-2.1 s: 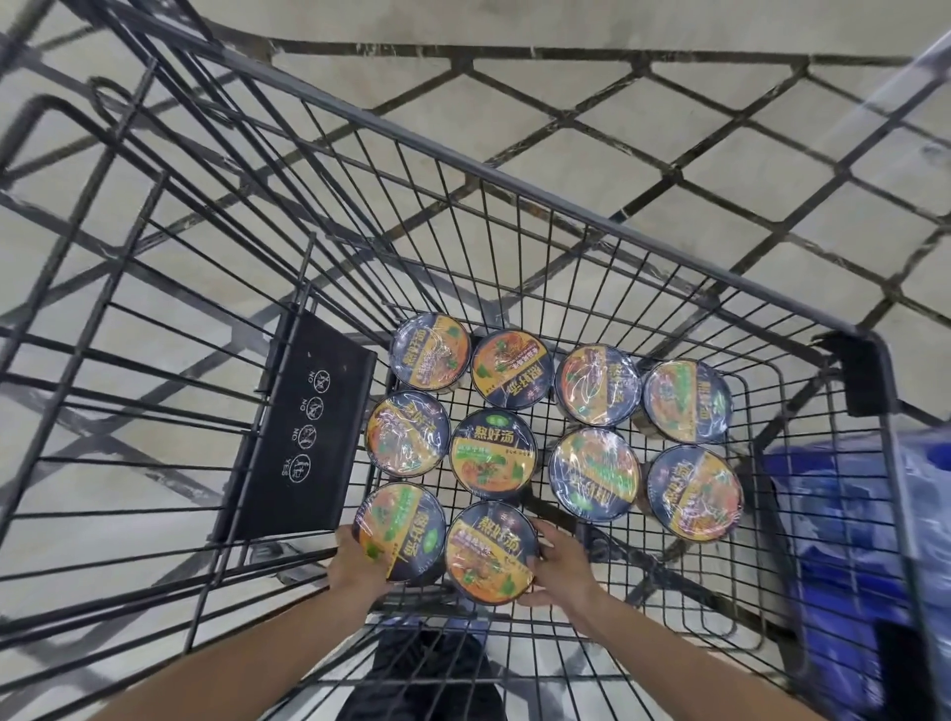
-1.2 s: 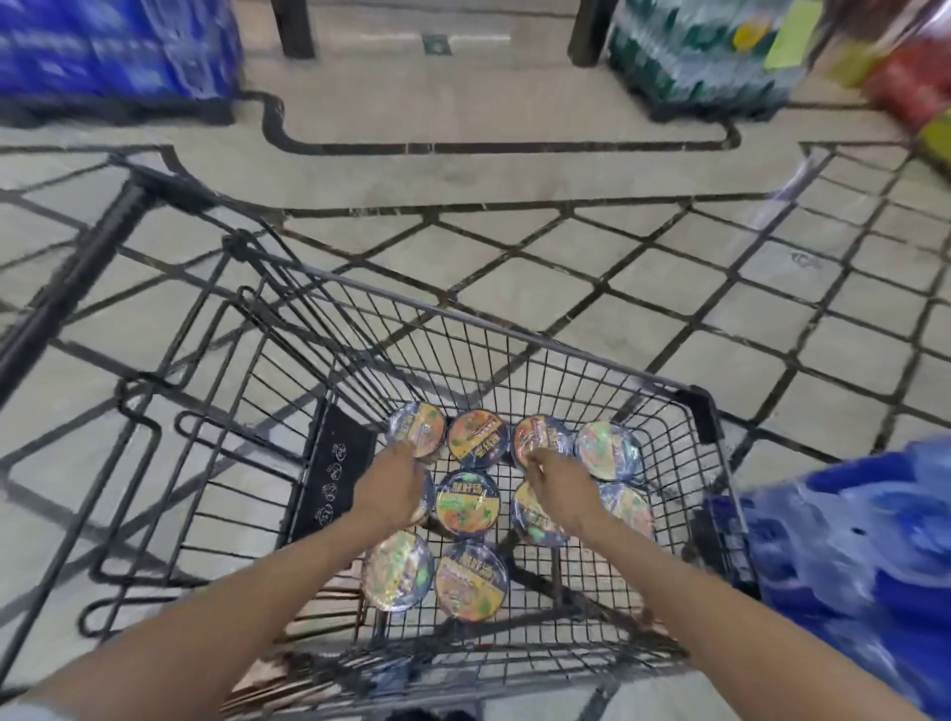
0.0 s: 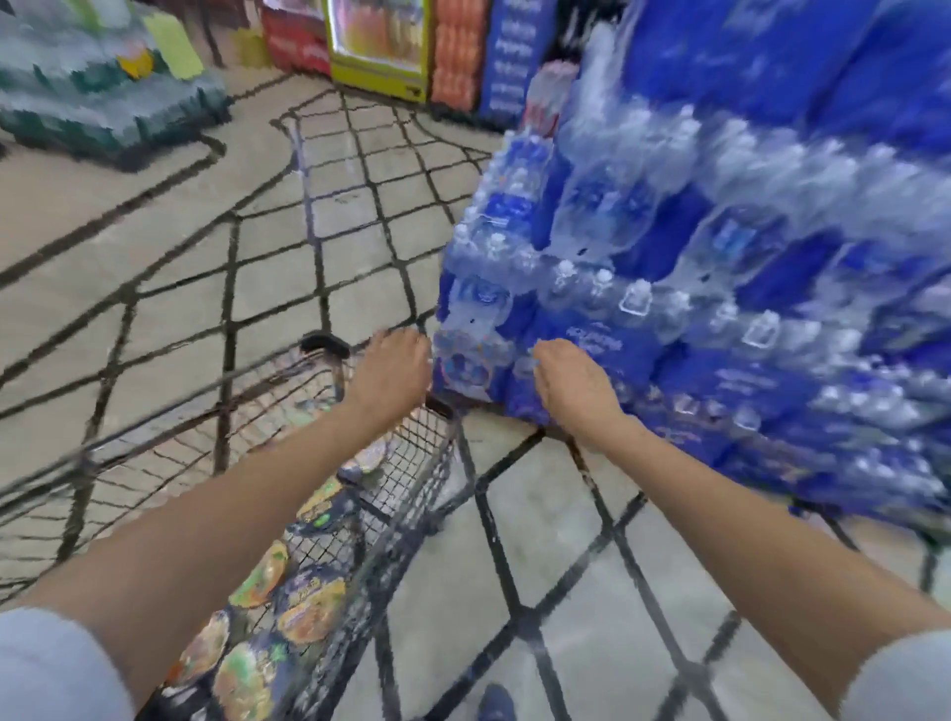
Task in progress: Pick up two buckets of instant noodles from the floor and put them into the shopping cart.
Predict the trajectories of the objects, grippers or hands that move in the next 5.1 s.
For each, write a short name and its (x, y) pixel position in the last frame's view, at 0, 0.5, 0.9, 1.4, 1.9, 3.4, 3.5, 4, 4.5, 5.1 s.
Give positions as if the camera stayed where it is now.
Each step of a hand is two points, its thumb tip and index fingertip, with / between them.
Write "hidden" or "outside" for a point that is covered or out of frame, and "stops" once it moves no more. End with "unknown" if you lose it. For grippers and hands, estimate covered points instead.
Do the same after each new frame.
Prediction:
left hand: (412, 367)/(410, 354) outside outside outside outside outside outside outside outside outside
right hand: (551, 374)/(542, 371) outside unknown

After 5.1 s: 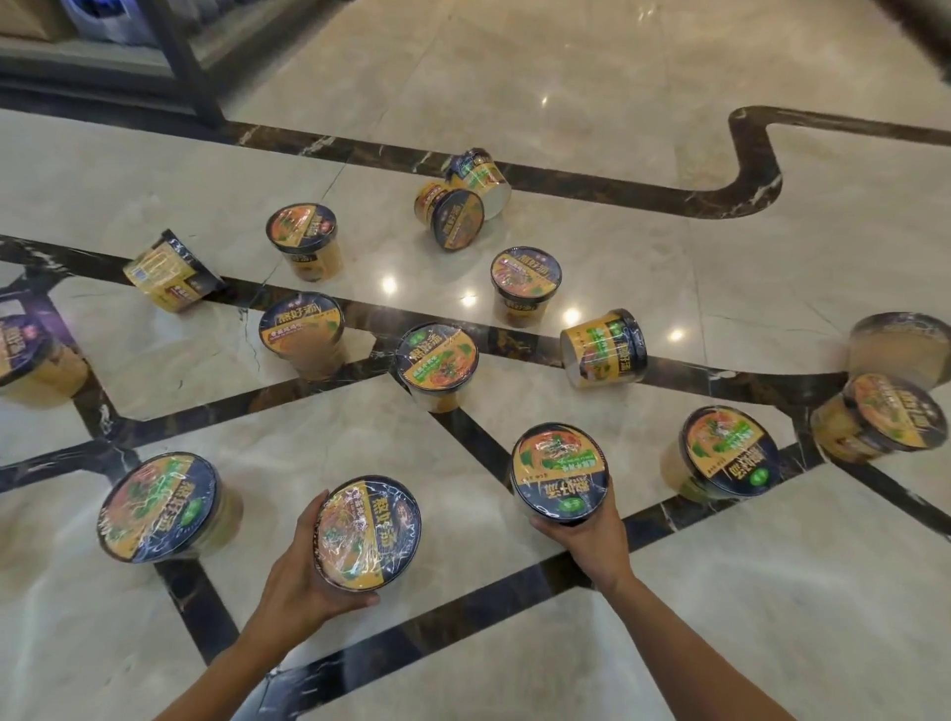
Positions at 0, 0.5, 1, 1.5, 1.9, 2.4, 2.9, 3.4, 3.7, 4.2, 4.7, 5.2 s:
purple-label instant noodle bucket: (366, 534) (386, 458) hidden hidden hidden hidden hidden hidden hidden hidden hidden hidden
green-label instant noodle bucket: (559, 474) (578, 429) hidden hidden hidden hidden hidden hidden hidden hidden hidden hidden
left hand: (385, 608)/(333, 494) (413, 514)/(356, 430) unknown
right hand: (522, 522)/(580, 470) (541, 486)/(601, 430) unknown

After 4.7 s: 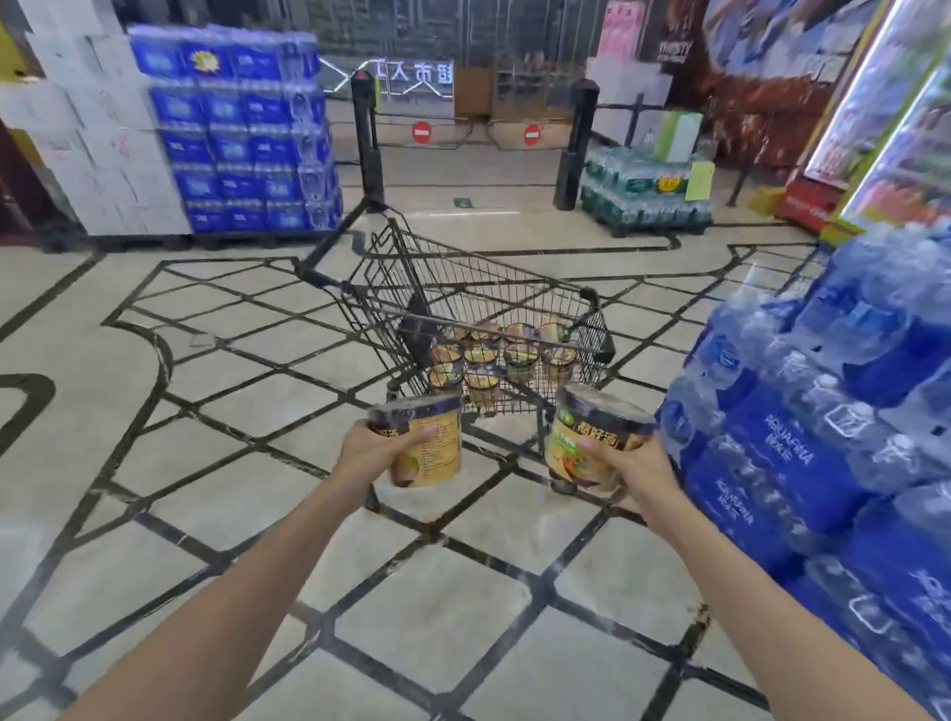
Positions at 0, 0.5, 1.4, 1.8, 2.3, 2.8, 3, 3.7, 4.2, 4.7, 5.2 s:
purple-label instant noodle bucket: (419, 439) (491, 299) (519, 294) (522, 322) (525, 341) (526, 373) (525, 377) (520, 382) (519, 378) (516, 377) (519, 354)
green-label instant noodle bucket: (596, 439) (601, 294) (569, 294) (560, 318) (562, 355) (564, 375) (564, 376) (558, 379) (556, 379) (553, 382) (555, 359)
left hand: (435, 430)/(413, 427) (500, 302)/(473, 300) (526, 304)/(511, 302) (528, 329)/(512, 333) (529, 346)/(519, 346) (529, 368)/(519, 372) (520, 376)/(520, 372) (509, 380)/(511, 379) (509, 390)/(510, 367) (501, 387)/(509, 364) (498, 335)/(499, 328)
right hand: (576, 443)/(606, 414) (587, 299)/(604, 300) (559, 309)/(576, 308) (556, 329)/(567, 333) (566, 361)/(568, 361) (574, 380)/(569, 376) (572, 380)/(569, 376) (567, 380)/(562, 375) (566, 389)/(567, 376) (559, 392)/(561, 379) (577, 345)/(574, 344)

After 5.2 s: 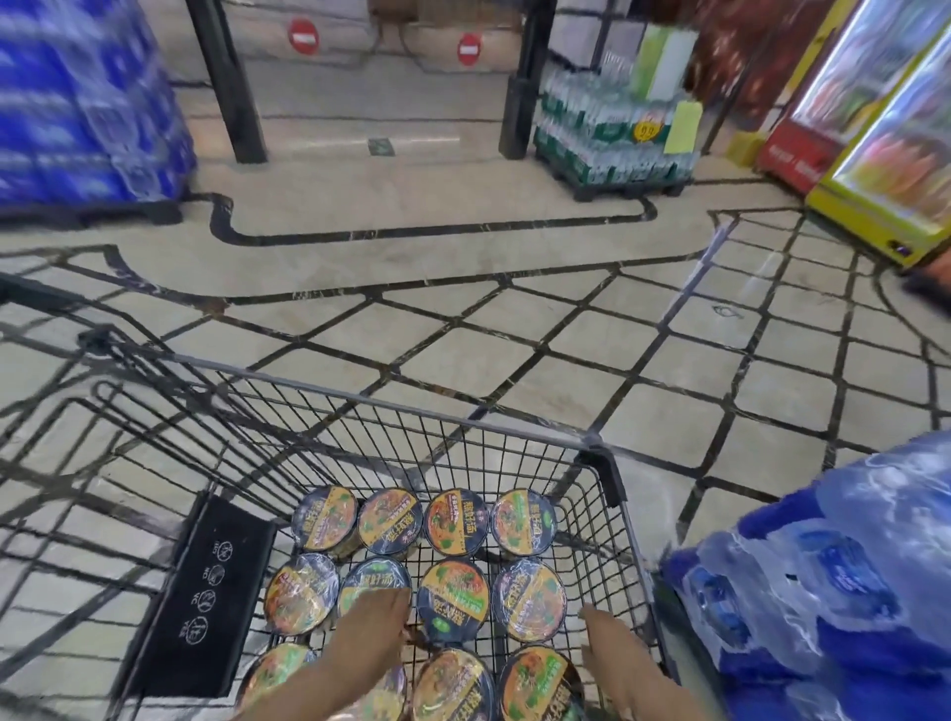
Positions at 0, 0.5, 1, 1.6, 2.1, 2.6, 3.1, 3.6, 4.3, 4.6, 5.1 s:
left hand: (401, 637)/(407, 594) (403, 386)/(401, 336) (376, 413)/(368, 360) (512, 403)/(520, 349) outside unknown
right hand: (589, 641)/(577, 605) (563, 379)/(556, 360) (589, 383)/(577, 353) (762, 438)/(746, 395) unknown

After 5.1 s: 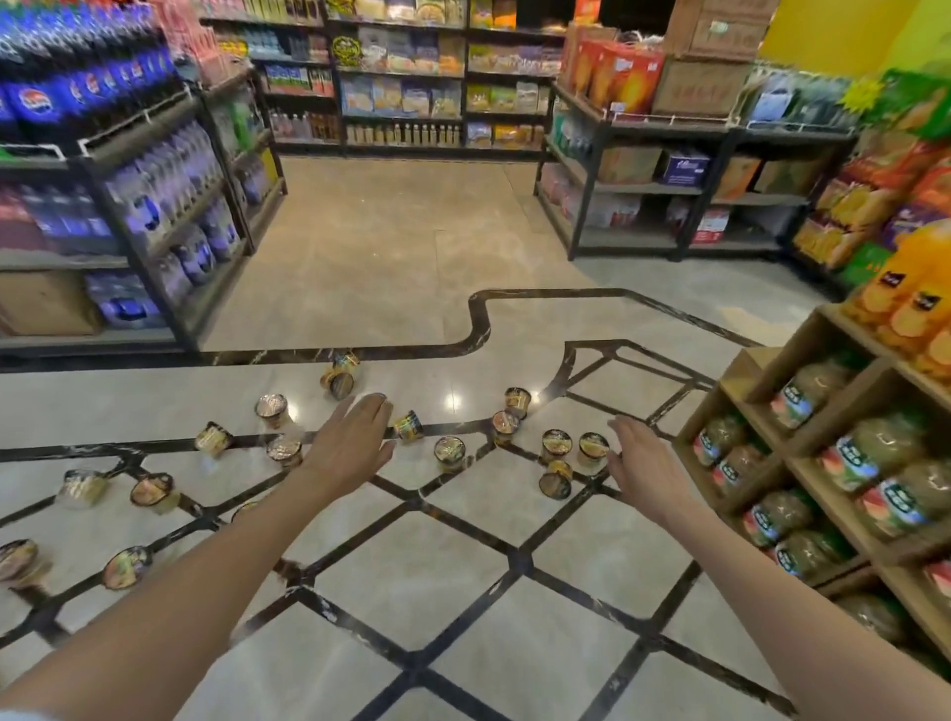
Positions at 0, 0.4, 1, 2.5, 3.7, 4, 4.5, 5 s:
green-label instant noodle bucket: (449, 452) (449, 452) (449, 452) (398, 349) (279, 589) outside hidden hidden
red-label instant noodle bucket: (504, 427) (504, 427) (504, 427) (462, 314) (292, 419) outside hidden hidden
left hand: (394, 436)/(389, 401) (423, 367)/(415, 344) (445, 424)/(423, 405) (419, 348)/(385, 345) (293, 548)/(241, 618) outside unknown
right hand: (610, 448)/(612, 415) (575, 354)/(577, 336) (517, 402)/(528, 392) (456, 325)/(467, 312) (311, 440)/(259, 412) outside unknown

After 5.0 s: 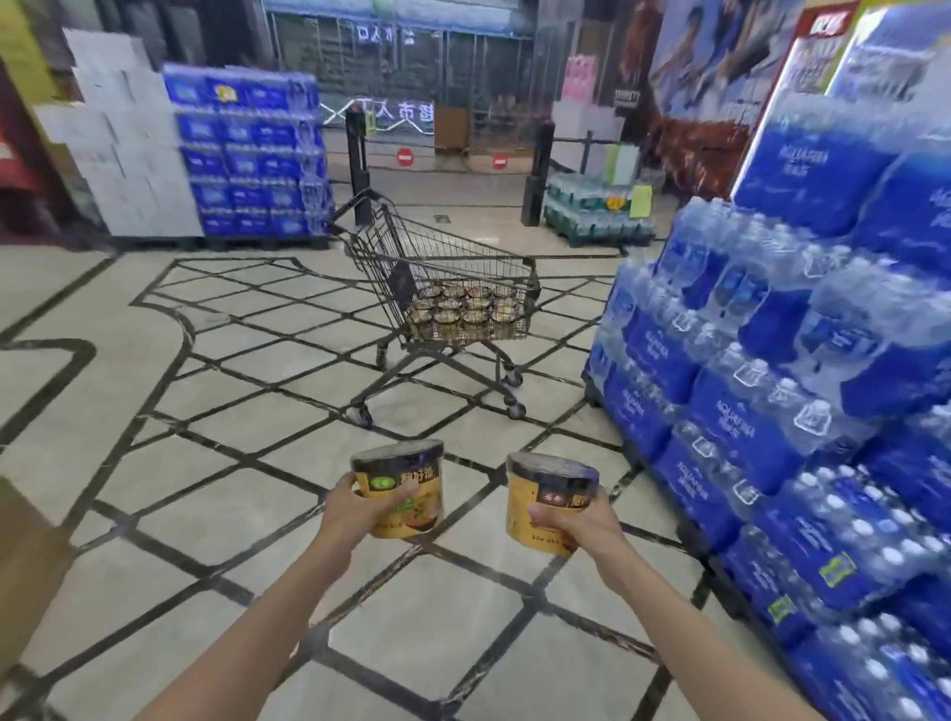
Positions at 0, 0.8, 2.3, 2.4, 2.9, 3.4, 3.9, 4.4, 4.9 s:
green-label instant noodle bucket: (400, 488) (395, 286) (421, 252) (423, 262) (426, 280) (426, 283) (427, 275) (429, 256) (429, 256)
red-label instant noodle bucket: (550, 501) (481, 297) (454, 260) (454, 265) (452, 280) (453, 283) (452, 279) (450, 269) (450, 269)
left hand: (420, 487)/(389, 475) (409, 279)/(387, 284) (431, 250)/(414, 258) (433, 261)/(416, 268) (435, 283)/(418, 282) (435, 286)/(419, 285) (436, 280)/(419, 278) (434, 229)/(428, 224) (442, 195)/(442, 189)
right hand: (530, 511)/(553, 482) (464, 292)/(486, 291) (443, 261)/(461, 262) (443, 266)/(462, 267) (441, 282)/(460, 282) (443, 287)/(460, 284) (446, 285)/(464, 280) (456, 233)/(462, 229) (460, 194)/(462, 188)

